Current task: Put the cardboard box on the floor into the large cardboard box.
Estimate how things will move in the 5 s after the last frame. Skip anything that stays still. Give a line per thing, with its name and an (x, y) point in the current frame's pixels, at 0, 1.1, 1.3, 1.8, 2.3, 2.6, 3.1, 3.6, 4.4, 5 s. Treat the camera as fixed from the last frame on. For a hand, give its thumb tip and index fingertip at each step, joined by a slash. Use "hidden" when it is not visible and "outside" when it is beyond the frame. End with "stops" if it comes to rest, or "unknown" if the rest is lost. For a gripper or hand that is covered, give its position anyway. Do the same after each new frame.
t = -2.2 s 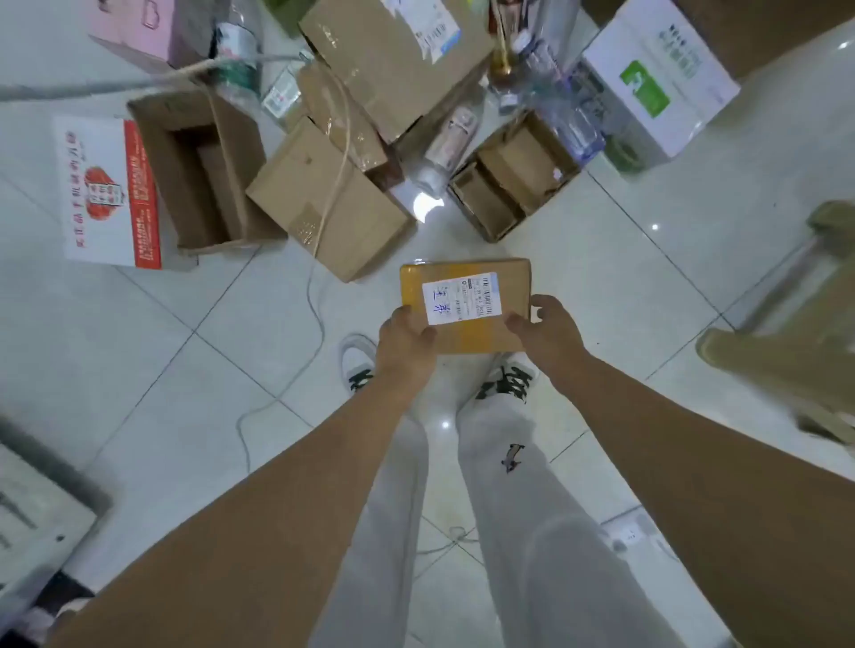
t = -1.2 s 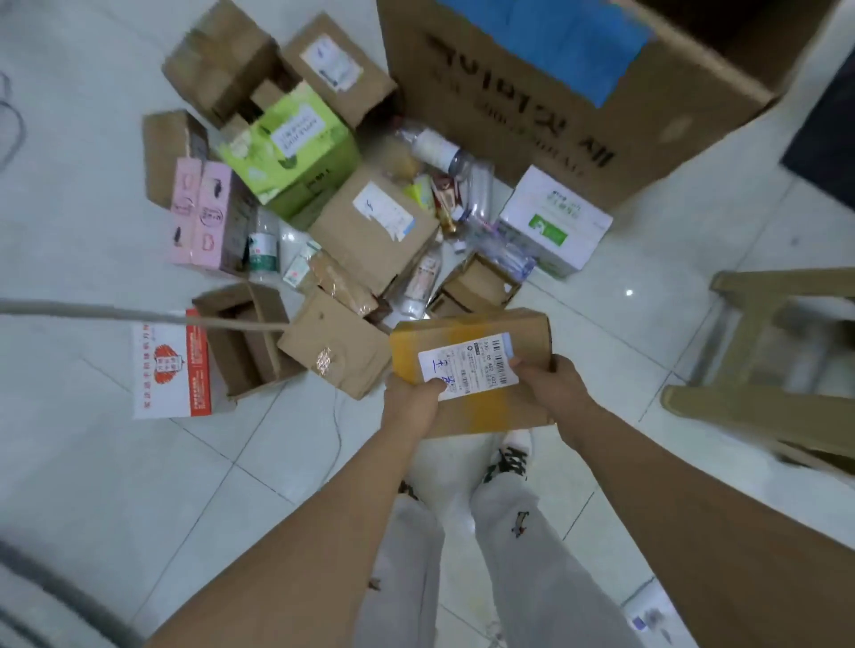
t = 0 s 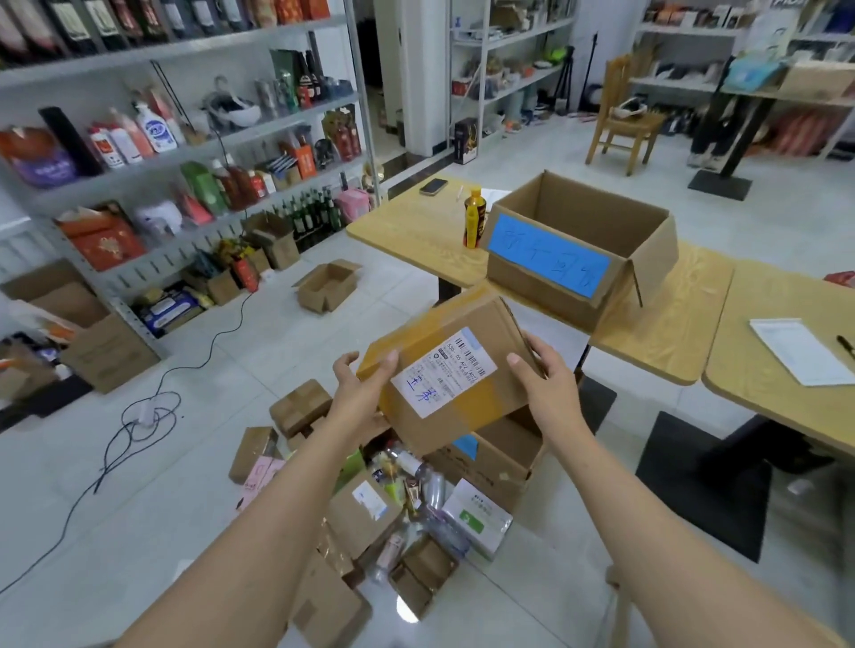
yellow-taped cardboard box with white label: (448, 370) (508, 372) (515, 380) (516, 413) (511, 427) (507, 421) (493, 433) stops
left hand: (395, 353)/(364, 356) (475, 373)/(468, 374) (490, 381)/(475, 381) (498, 411)/(484, 417) (509, 415)/(500, 421) (509, 414)/(501, 418) (464, 405)/(463, 399) (409, 499)/(410, 494) (438, 596)/(439, 595) (443, 602)/(435, 599)
right hand: (514, 352)/(527, 329) (535, 342)/(547, 343) (537, 360)/(551, 358) (527, 392)/(546, 393) (522, 414)/(529, 420) (517, 417)/(522, 421) (480, 393)/(486, 385) (410, 472)/(415, 466) (442, 587)/(439, 582) (449, 583)/(450, 585)

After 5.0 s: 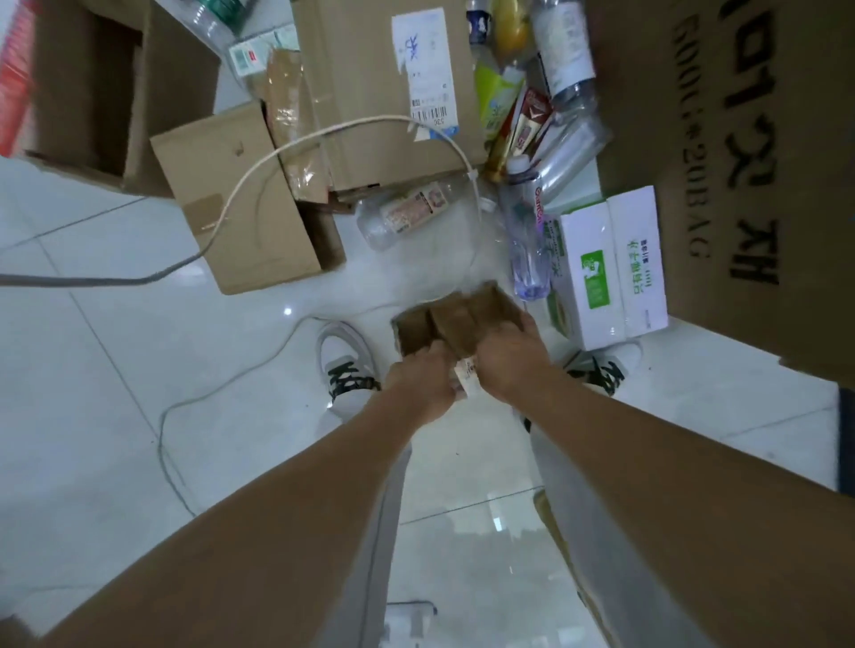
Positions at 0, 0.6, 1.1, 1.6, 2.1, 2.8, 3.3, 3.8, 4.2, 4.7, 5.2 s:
small torn open cardboard box with inner flap: (457, 327) hidden hidden outside outside outside outside outside stops

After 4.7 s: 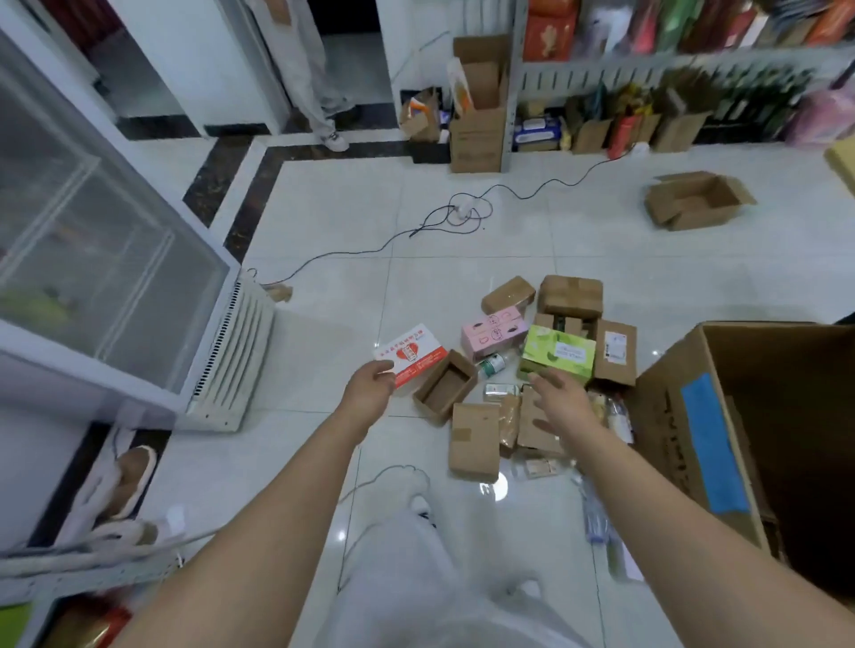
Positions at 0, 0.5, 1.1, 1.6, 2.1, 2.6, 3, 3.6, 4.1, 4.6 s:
open cardboard box with red scribbled label: (445, 386) (445, 386) (445, 386) (450, 381) (458, 347) (484, 253) (486, 183) (731, 267) (826, 375) (760, 420)
left hand: (388, 380)/(393, 364) (331, 324)/(339, 318) (386, 357)/(389, 351) (395, 388)/(398, 382) (418, 349)/(420, 342) (443, 243)/(431, 250) (443, 149)/(470, 172) (744, 216)/(707, 223) (756, 353)/(742, 336) (718, 407)/(697, 375)
right hand: (532, 371)/(539, 369) (446, 322)/(452, 327) (417, 348)/(421, 353) (414, 382)/(415, 386) (446, 356)/(439, 353) (511, 269)/(491, 249) (513, 214)/(507, 174) (781, 295)/(774, 284) outside (803, 436)/(803, 432)

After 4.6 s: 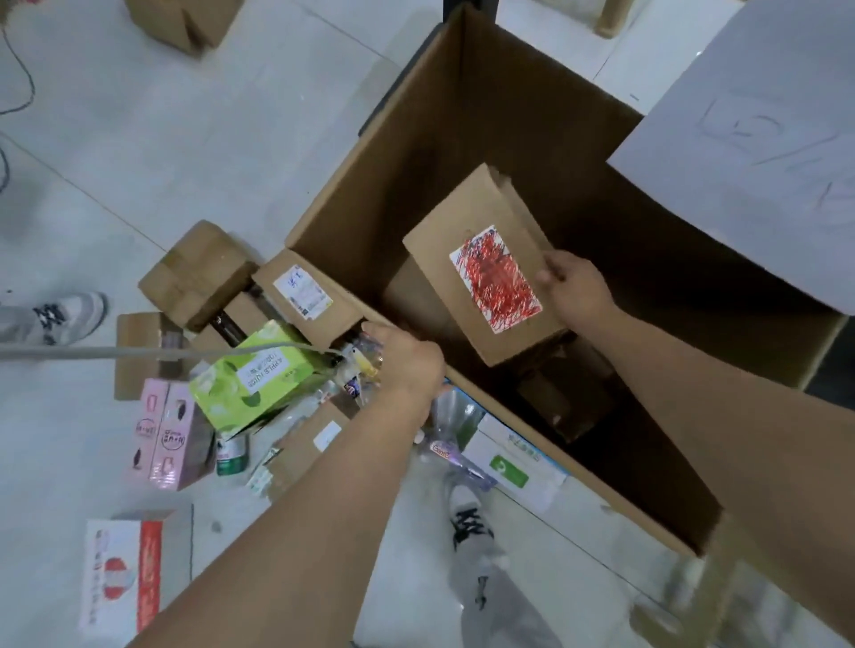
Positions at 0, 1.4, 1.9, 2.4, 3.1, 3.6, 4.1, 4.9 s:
open cardboard box with red scribbled label: (486, 267) hidden hidden hidden hidden hidden (527, 301) (527, 301)
cardboard box with torn white and blue label: (310, 448) (310, 448) (310, 448) (333, 464) (327, 477) (336, 458) (292, 408) (500, 235)
left hand: (427, 353)/(368, 322) (419, 444)/(394, 394) (315, 626)/(316, 593) (346, 557)/(330, 532) (309, 527)/(318, 519) (302, 537)/(310, 527) (137, 497)/(207, 465) (465, 221)/(462, 158)
right hand: (537, 271)/(533, 255) (406, 325)/(380, 316) (361, 579)/(347, 571) (350, 470)/(363, 447) (286, 492)/(302, 472) (307, 527)/(328, 468) (223, 587)/(264, 474) (589, 246)/(617, 242)

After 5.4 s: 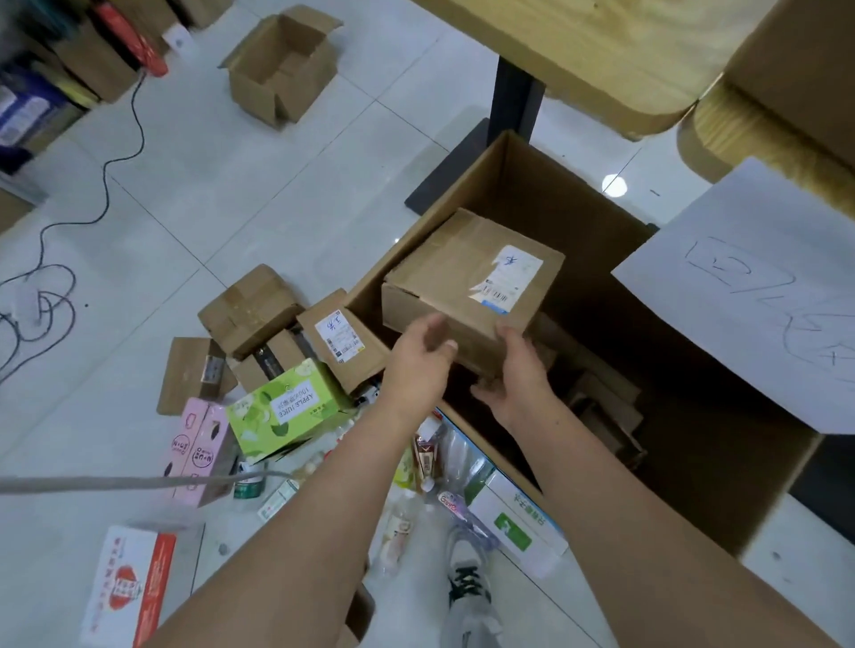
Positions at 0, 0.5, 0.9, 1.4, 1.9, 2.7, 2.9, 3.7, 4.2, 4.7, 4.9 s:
cardboard box with torn white and blue label: (472, 287) (450, 343) stops
shallow taped cardboard tray box: (313, 547) (313, 547) (313, 547) (313, 547) (313, 547) (331, 542) (335, 552) (249, 542) (367, 491) (559, 346) (519, 335)
left hand: (451, 344)/(445, 314) (429, 360)/(420, 333) (395, 410)/(394, 377) outside/(306, 618) outside (315, 602)/(323, 575) (317, 602)/(306, 578) (195, 593)/(176, 558) (240, 573)/(265, 525) (449, 366)/(439, 345) (464, 372)/(462, 377)
right hand: (494, 328)/(505, 326) (473, 373)/(478, 356) (446, 375)/(450, 347) (341, 611)/(346, 581) (307, 638)/(315, 618) (302, 547)/(350, 512) (313, 551)/(352, 520) (228, 583)/(279, 517) (404, 606)/(474, 462) (583, 376)/(612, 363) (532, 349)/(567, 345)

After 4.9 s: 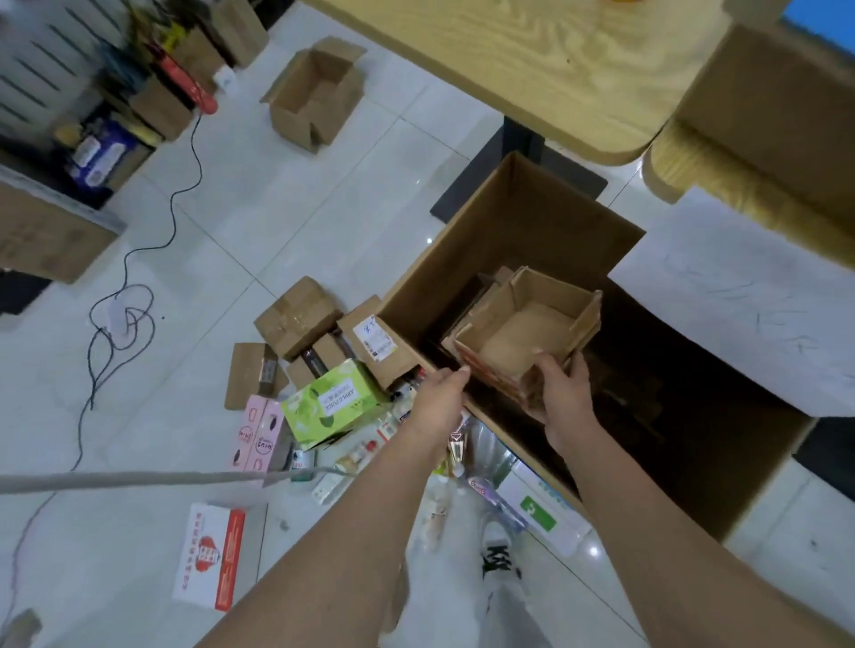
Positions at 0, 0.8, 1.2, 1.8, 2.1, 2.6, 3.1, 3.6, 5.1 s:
shallow taped cardboard tray box: (526, 334) (485, 361) (485, 361) hidden hidden hidden hidden hidden hidden
plain open cardboard box with brown tape strip: (342, 587) (342, 587) (342, 587) (342, 587) (342, 587) (338, 599) (296, 574) (291, 568) (431, 416)
left hand: (471, 368)/(472, 372) (449, 400)/(455, 393) (398, 514)/(400, 496) outside outside (301, 627)/(312, 622) (245, 635)/(244, 618) (142, 604)/(205, 584) (164, 504)/(224, 478)
right hand: (531, 347)/(567, 342) (492, 373)/(496, 361) (435, 472)/(424, 473) (339, 629)/(343, 634) (362, 594)/(368, 598) (369, 552)/(379, 550) (354, 560)/(351, 529) (404, 566)/(412, 493) (489, 481)/(478, 441)

